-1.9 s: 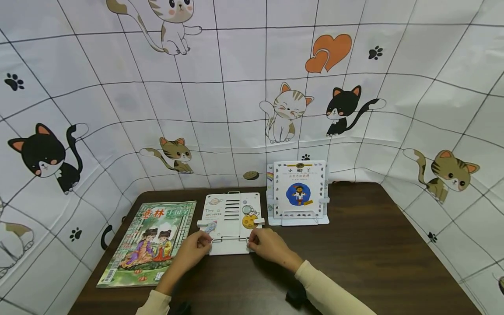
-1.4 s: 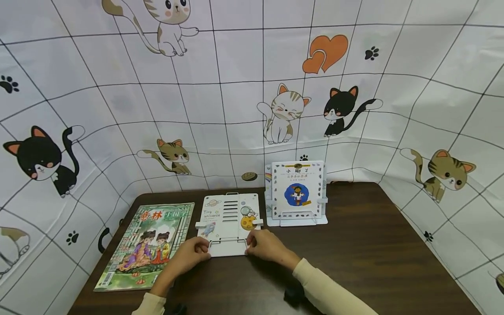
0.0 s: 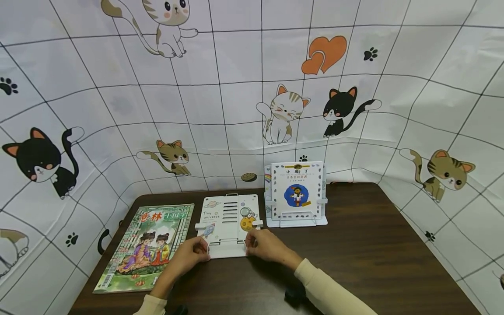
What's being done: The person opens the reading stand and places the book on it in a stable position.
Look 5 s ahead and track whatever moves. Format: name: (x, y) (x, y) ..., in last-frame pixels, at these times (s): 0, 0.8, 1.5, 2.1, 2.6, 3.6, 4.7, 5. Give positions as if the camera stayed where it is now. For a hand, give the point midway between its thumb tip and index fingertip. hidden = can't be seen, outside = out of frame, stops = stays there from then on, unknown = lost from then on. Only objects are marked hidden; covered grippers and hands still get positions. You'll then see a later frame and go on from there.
white folding reading stand with space cartoons: (229, 225) (230, 225) (229, 224) (228, 219) (228, 218) (225, 217) (212, 221) (209, 220)
left hand: (207, 253) (199, 215) (198, 213) (197, 209) (196, 208) (194, 199) (197, 181) (202, 179)
right hand: (246, 246) (255, 221) (254, 219) (257, 214) (257, 209) (254, 207) (217, 228) (208, 230)

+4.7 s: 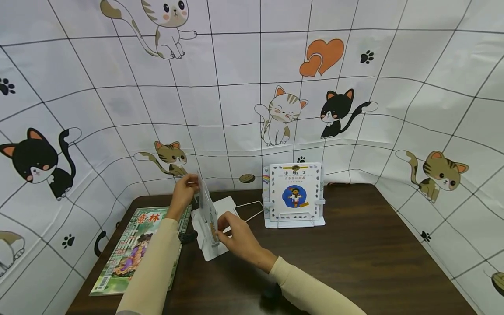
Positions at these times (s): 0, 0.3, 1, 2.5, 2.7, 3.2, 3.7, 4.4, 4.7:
white folding reading stand with space cartoons: (210, 221) (208, 221) (207, 222) (206, 222) (203, 222) (202, 222) (213, 214) (226, 211) (226, 211)
left hand: (196, 182) (201, 180) (195, 185) (202, 215) (197, 213) (187, 215) (183, 204) (191, 188) (191, 187)
right hand: (215, 229) (207, 231) (206, 230) (204, 174) (196, 173) (202, 173) (224, 172) (244, 179) (246, 181)

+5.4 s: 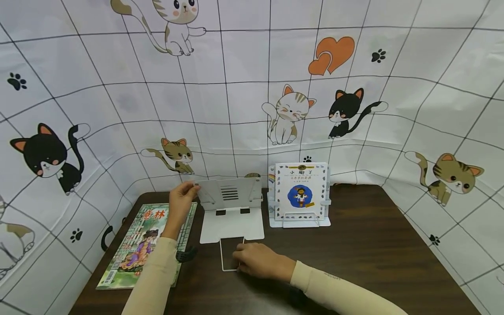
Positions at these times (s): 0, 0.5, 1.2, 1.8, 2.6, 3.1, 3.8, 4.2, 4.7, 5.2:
left hand: (197, 185) (197, 186) (198, 187) (197, 187) (196, 186) (195, 188) (195, 195) (195, 196) stops
right hand: (235, 265) (237, 267) (235, 262) (229, 238) (236, 224) (237, 222) (237, 221) (243, 215) (259, 187) (254, 189)

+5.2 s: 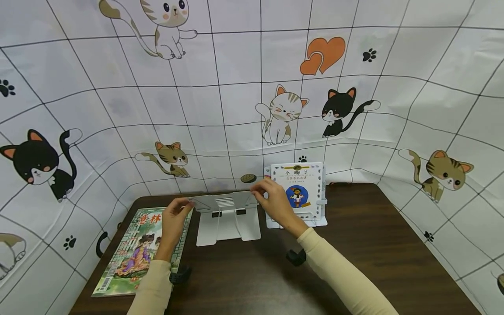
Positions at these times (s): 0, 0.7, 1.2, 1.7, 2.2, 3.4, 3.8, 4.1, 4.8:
white folding reading stand with space cartoons: (227, 214) (225, 220) (230, 225) (231, 227) (229, 229) (227, 228) (224, 226) (224, 219) (225, 207)
left hand: (191, 202) (198, 226) (236, 242) (230, 231) (214, 194) (220, 191) (207, 191) (202, 191) (197, 192)
right hand: (249, 191) (243, 180) (229, 178) (231, 180) (248, 214) (235, 246) (243, 233) (249, 219) (253, 194)

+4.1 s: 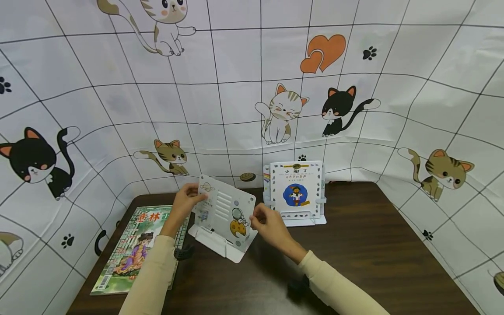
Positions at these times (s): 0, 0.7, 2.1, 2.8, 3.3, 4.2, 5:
white folding reading stand with space cartoons: (224, 218) (225, 205) (224, 200) stops
green illustrated magazine: (144, 246) (144, 246) (144, 246) (144, 246) (144, 246) (154, 246) (152, 244)
left hand: (201, 190) (196, 190) (193, 190) (162, 222) (133, 235) (121, 235) (115, 233)
right hand: (248, 218) (252, 192) (252, 191) (206, 244) (188, 245) (186, 243) (185, 238)

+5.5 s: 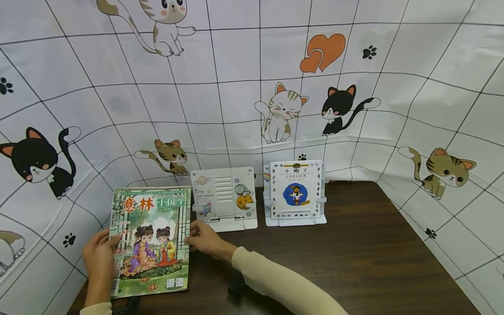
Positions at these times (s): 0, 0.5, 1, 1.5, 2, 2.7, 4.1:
green illustrated magazine: (151, 239) (165, 224) (192, 205) (209, 179) (216, 169) (217, 174) (221, 186)
left hand: (115, 228) (129, 215) (157, 198) (175, 177) (184, 169) (185, 173) (188, 181)
right hand: (184, 235) (198, 221) (225, 201) (244, 177) (251, 167) (251, 168) (249, 181)

